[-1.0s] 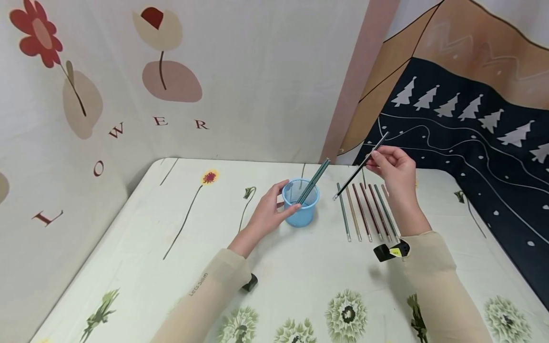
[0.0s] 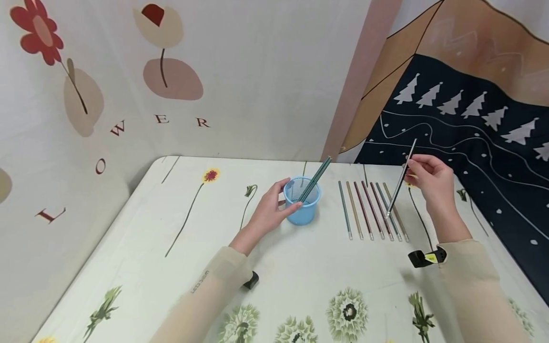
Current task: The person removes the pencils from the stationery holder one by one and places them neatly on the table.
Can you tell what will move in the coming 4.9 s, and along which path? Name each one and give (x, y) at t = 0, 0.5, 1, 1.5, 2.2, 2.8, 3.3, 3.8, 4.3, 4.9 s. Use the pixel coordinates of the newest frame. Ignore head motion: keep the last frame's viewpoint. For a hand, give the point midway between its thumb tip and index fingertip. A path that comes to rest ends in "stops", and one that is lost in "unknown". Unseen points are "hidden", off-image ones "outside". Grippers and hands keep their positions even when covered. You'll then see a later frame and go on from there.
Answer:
black pencil: (401, 178) (418, 192) (419, 200) (413, 205) (409, 207) (405, 209) stops
right hand: (402, 159) (414, 172) (412, 181) (405, 184) (401, 187) (395, 192) stops

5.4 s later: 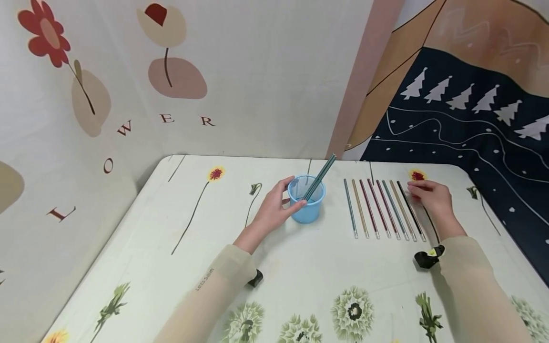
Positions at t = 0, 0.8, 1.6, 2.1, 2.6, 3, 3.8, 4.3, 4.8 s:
blue-grey pencil: (321, 178) (321, 178) (321, 178) (321, 178) (321, 178) (320, 179) (329, 173) (338, 166) (349, 159)
right hand: (403, 185) (388, 176) (358, 170) (334, 169) (320, 168) (318, 168) (330, 161) (340, 154) (353, 146)

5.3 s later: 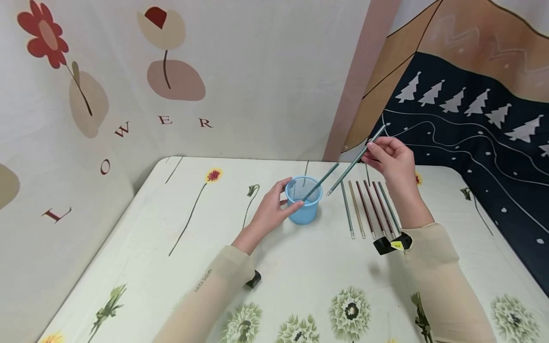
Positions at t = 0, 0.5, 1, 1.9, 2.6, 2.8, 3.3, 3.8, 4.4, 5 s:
blue-grey pencil: (357, 159) (373, 161) (387, 165) (417, 180) (425, 190) (427, 193) (426, 202) (423, 206) (417, 209) (414, 211)
right hand: (363, 142) (378, 142) (392, 144) (418, 155) (420, 167) (421, 169) (419, 177) (414, 181) (405, 186) (403, 189)

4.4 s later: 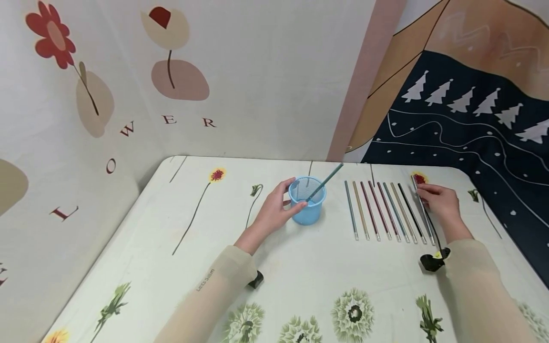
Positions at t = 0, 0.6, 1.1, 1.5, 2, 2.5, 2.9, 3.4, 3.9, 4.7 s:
right hand: (411, 187) (409, 190) (407, 192) (407, 193) (410, 190) (410, 185) (402, 182) (389, 179) (367, 176) (324, 182)

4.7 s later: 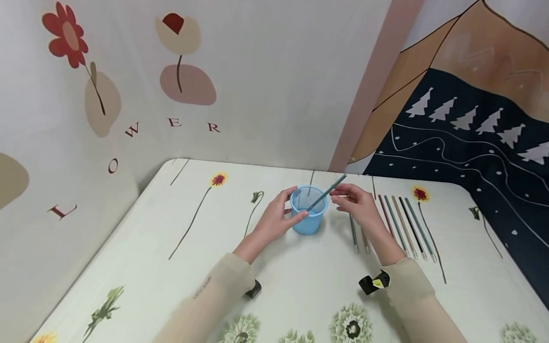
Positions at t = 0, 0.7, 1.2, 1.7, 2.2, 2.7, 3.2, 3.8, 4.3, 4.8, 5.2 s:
teal pencil: (325, 193) (326, 199) (325, 198) (332, 189) (349, 177) (366, 180) (387, 182) (414, 192) (432, 203) (440, 217) (438, 223)
right hand: (327, 191) (321, 196) (321, 193) (328, 182) (346, 162) (363, 162) (383, 165) (411, 174) (426, 184) (430, 198) (427, 207)

